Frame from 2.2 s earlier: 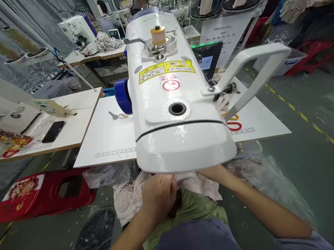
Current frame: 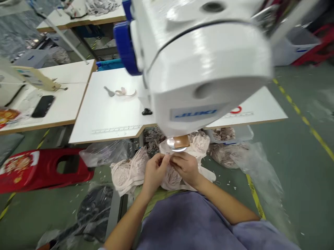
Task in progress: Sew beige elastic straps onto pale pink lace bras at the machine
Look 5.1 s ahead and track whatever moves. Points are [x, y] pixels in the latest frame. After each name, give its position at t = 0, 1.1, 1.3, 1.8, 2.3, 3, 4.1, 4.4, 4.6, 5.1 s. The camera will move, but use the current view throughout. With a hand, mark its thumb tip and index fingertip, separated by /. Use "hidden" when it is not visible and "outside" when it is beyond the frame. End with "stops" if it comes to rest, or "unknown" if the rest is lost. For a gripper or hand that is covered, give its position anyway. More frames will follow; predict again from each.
pale pink lace bra: [180, 177] [177, 176] [174, 177] [174, 176] [171, 174] [184, 174] [196, 152] [199, 157] [201, 159] [192, 153]
red and yellow scissors: [235, 110] [195, 175] [185, 171] [188, 173] [184, 170] [235, 114] hidden hidden hidden [238, 112]
beige elastic strap: [170, 154] [167, 159] [165, 159] [163, 157] [161, 155] [162, 153] hidden hidden hidden hidden
left hand: [167, 155]/[166, 164] [168, 154]/[171, 159] [168, 158]/[172, 163] [164, 155]/[165, 163] [161, 153]/[162, 160] [158, 156]/[162, 156] [177, 147]/[178, 144] [173, 147]/[174, 142] stops
right hand: [170, 161]/[165, 162] [197, 179]/[190, 167] [188, 171]/[182, 161] [192, 177]/[185, 165] [189, 170]/[180, 162] [219, 116]/[218, 122] [182, 125]/[183, 126] unknown

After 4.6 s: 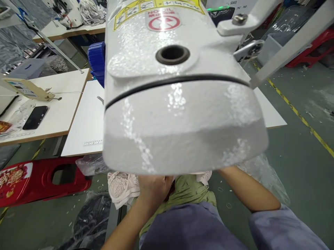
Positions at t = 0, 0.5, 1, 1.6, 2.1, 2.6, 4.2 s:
pale pink lace bra: [198, 176] [189, 170] [186, 166] [190, 165] [189, 171] [188, 201] [187, 218]
beige elastic strap: hidden hidden hidden hidden hidden [203, 197] [198, 205]
left hand: [168, 164]/[169, 157] [168, 164]/[169, 159] [166, 164]/[166, 159] [172, 164]/[170, 159] [167, 166]/[169, 161] [175, 189]/[176, 189] [172, 214]/[172, 225]

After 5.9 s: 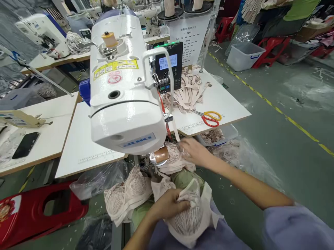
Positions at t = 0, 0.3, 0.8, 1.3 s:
pale pink lace bra: [187, 212] [178, 202] [163, 211] [164, 208]
beige elastic strap: hidden [178, 125] [182, 197] [165, 172]
left hand: [195, 203]/[188, 204] [175, 184]/[169, 196] [169, 187]/[164, 194] [167, 185]/[159, 197]

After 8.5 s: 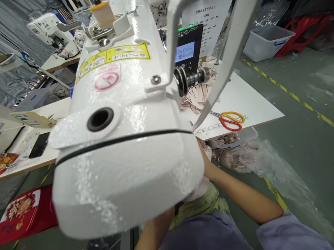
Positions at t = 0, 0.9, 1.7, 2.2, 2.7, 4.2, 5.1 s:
pale pink lace bra: [201, 186] [181, 185] [205, 215] [170, 230] [173, 202] [159, 193] [162, 216]
beige elastic strap: hidden [178, 162] [183, 162] [129, 209] hidden [158, 194] [169, 221]
left hand: [169, 182]/[158, 166] [170, 178]/[156, 173] [173, 200]/[173, 194] [100, 190]/[103, 203] unknown

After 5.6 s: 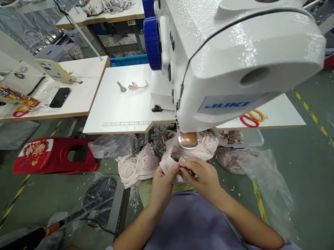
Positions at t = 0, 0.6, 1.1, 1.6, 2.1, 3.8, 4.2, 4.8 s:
pale pink lace bra: [170, 164] [170, 164] [172, 161] [177, 158] [181, 158] [179, 142] [185, 142] [177, 142]
beige elastic strap: [181, 162] [181, 171] [183, 168] [194, 167] [197, 165] [193, 142] [203, 154] [196, 138]
left hand: [180, 164]/[178, 163] [181, 170]/[182, 176] [181, 167]/[179, 173] [184, 168]/[182, 173] [188, 167]/[185, 174] [181, 156]/[189, 144] [178, 158]/[166, 132] [183, 155]/[192, 145]
right hand: [184, 167]/[179, 167] [185, 170]/[183, 176] [185, 168]/[187, 174] [195, 167]/[197, 165] [193, 167]/[191, 166] [199, 139]/[212, 137] [202, 140]/[215, 136] [198, 139]/[210, 137]

